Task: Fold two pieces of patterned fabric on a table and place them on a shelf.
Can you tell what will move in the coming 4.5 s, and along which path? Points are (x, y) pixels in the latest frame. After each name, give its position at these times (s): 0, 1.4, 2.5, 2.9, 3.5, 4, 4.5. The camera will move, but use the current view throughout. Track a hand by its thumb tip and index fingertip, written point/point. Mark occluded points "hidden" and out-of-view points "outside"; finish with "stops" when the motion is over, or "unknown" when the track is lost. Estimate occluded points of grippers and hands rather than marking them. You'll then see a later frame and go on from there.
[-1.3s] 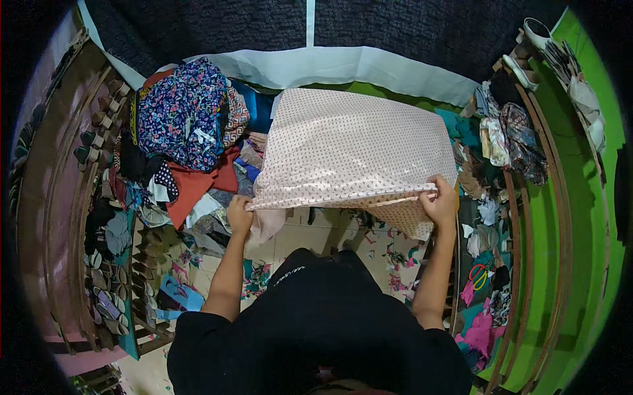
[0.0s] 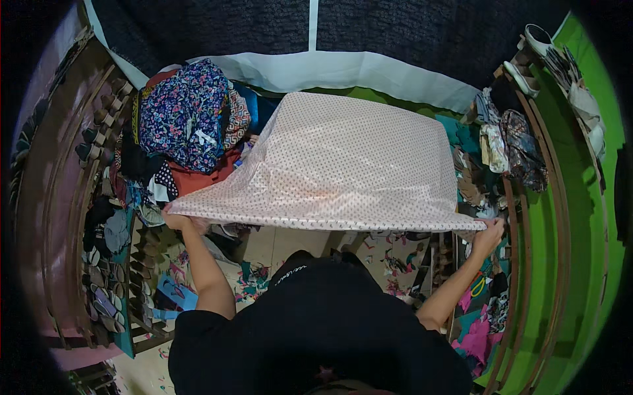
pale pink dotted satin fabric: (351, 170) (352, 154) (348, 153) (345, 151) (342, 145) (357, 100) (384, 49)
left hand: (171, 206)/(173, 204) (318, 179)/(313, 170) (319, 193)/(325, 179) (316, 185)/(314, 177) (306, 199)/(298, 192) (297, 97)/(292, 96) outside/(367, 2)
right hand: (487, 227)/(482, 222) (364, 175)/(365, 156) (329, 184)/(329, 173) (326, 186)/(321, 176) (337, 117)/(326, 112) (397, 42)/(390, 38) (436, 73)/(434, 70)

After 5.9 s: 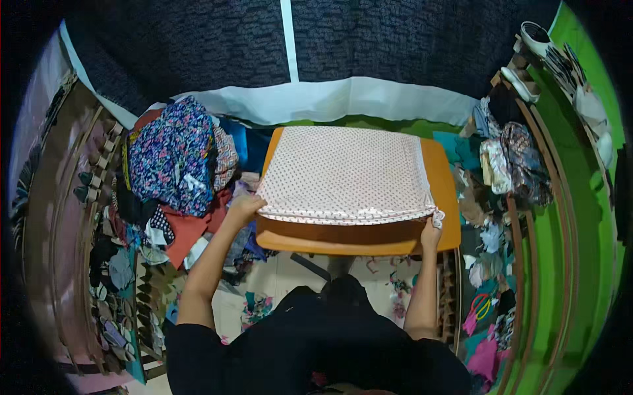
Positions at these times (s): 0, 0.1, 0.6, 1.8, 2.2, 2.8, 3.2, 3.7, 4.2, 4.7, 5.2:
pale pink dotted satin fabric: (346, 176) (342, 187) (346, 221) (375, 299) (361, 255) (359, 210) (348, 199) (347, 203) (348, 201) (349, 199) (354, 187)
left hand: (259, 206)/(261, 203) (254, 227)/(256, 226) (237, 276)/(240, 269) (216, 350)/(205, 337) (188, 286)/(184, 275) (247, 158)/(251, 146) (295, 164)/(294, 168) (281, 216)/(273, 213) (279, 240)/(271, 230) (281, 210)/(282, 207) (266, 130)/(275, 127)
right hand: (427, 217)/(429, 210) (423, 237)/(431, 232) (428, 281)/(436, 272) (455, 325)/(452, 309) (471, 301)/(469, 287) (462, 215)/(458, 197) (415, 187)/(421, 183) (405, 219)/(416, 216) (407, 241)/(416, 235) (417, 235)/(419, 227) (452, 185)/(449, 179)

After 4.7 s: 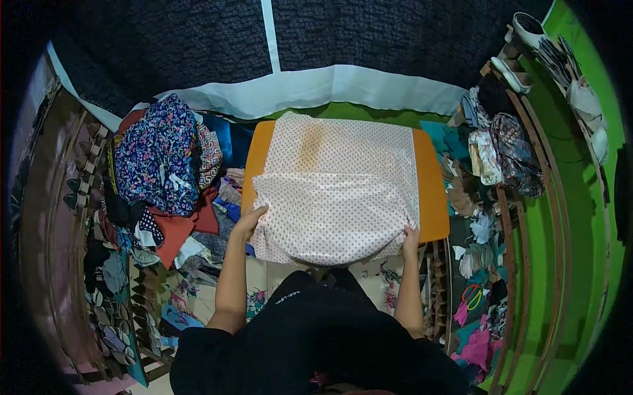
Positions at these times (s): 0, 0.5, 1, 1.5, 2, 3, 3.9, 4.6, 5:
pale pink dotted satin fabric: (336, 193) (339, 181) (343, 155) (341, 176) (332, 196) (338, 177) (339, 171) (337, 173) (367, 172)
left hand: (267, 206)/(269, 202) (250, 126)/(259, 122) (278, 135)/(272, 133) (267, 202)/(260, 203) (250, 241)/(250, 240) (249, 145)/(255, 144) (274, 182)/(257, 172) (260, 178)/(266, 178) (358, 173)/(358, 165)
right hand: (406, 227)/(408, 219) (441, 178)/(437, 171) (404, 137)/(413, 135) (398, 208)/(415, 206) (404, 258)/(411, 252) (423, 173)/(420, 170) (361, 184)/(371, 169) (322, 228)/(323, 193) (378, 188)/(362, 185)

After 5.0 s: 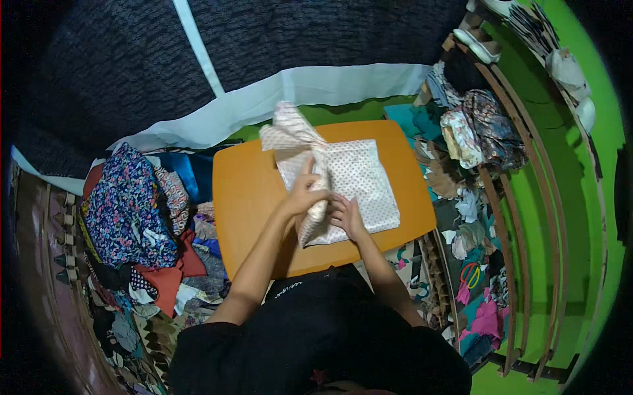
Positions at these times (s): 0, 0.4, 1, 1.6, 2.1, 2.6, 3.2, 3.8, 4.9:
pale pink dotted satin fabric: (336, 183) (338, 186) (344, 189) (344, 189) (353, 211) (347, 208) (360, 207) (393, 230) (501, 197)
left hand: (327, 193)/(324, 184) (366, 215)/(364, 207) (321, 223)/(303, 215) (318, 222)/(319, 221) (321, 205)/(330, 218) (313, 209)/(303, 210) (338, 212)/(339, 205) (393, 210)/(401, 207) (495, 191)/(493, 184)
right hand: (352, 197)/(334, 195) (372, 203)/(375, 197) (382, 206)/(391, 190) (364, 234)/(357, 213) (372, 240)/(360, 233) (367, 191)/(369, 182) (351, 216)/(359, 192) (410, 237)/(414, 206) (519, 197)/(514, 192)

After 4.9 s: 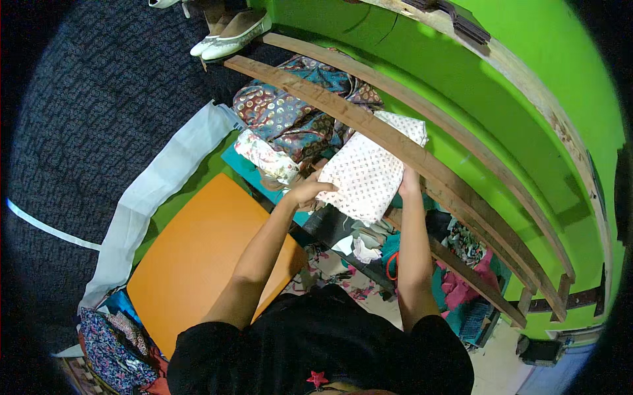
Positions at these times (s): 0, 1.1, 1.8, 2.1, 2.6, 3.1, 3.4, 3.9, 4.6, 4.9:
pale pink dotted satin fabric: (368, 173) (346, 175) (338, 180) stops
left hand: (337, 184)/(339, 171) (321, 184)/(312, 187) (213, 284)/(215, 279) (176, 357)/(177, 351) (176, 377)/(178, 373) (140, 381)/(140, 379) (116, 374)/(110, 377) (106, 387)/(109, 387) (111, 384)/(110, 383) (104, 373)/(97, 368)
right hand: (398, 152)/(391, 148) (376, 158)/(392, 150) (237, 277)/(235, 266) (198, 351)/(190, 344) (185, 381)/(181, 377) (168, 367)/(166, 363) (162, 361)/(160, 357) (151, 363)/(149, 359) (112, 357)/(109, 356) (99, 344)/(97, 349)

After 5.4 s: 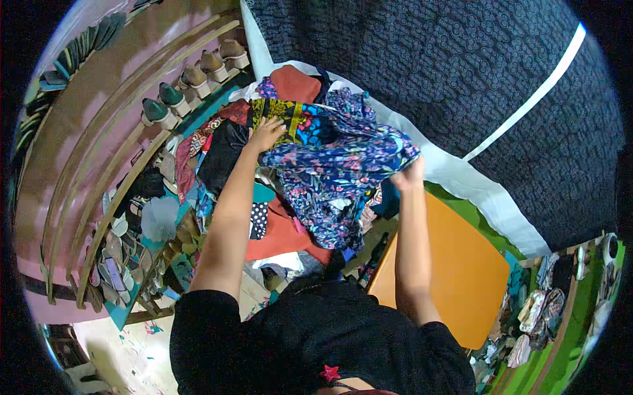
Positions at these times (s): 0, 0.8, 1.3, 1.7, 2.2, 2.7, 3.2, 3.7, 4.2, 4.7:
navy small-floral fabric: (336, 170) (426, 221) (380, 231) (398, 238) (376, 215) (452, 258) (447, 257) (449, 251) (441, 254) (434, 260)
bright blue batik fabric with yellow border: (295, 122) (295, 122) (295, 122) (295, 122) (295, 122) (295, 122) (320, 163) (320, 166) (316, 161) (284, 131)
right hand: (408, 140)/(391, 132) (574, 235)/(576, 214) (430, 233)/(434, 229) (310, 228)/(324, 205) (439, 208)/(439, 202) (518, 246)/(519, 243) (362, 178)/(383, 159) (427, 155)/(421, 158) (505, 206)/(500, 205) (501, 286)/(499, 282)

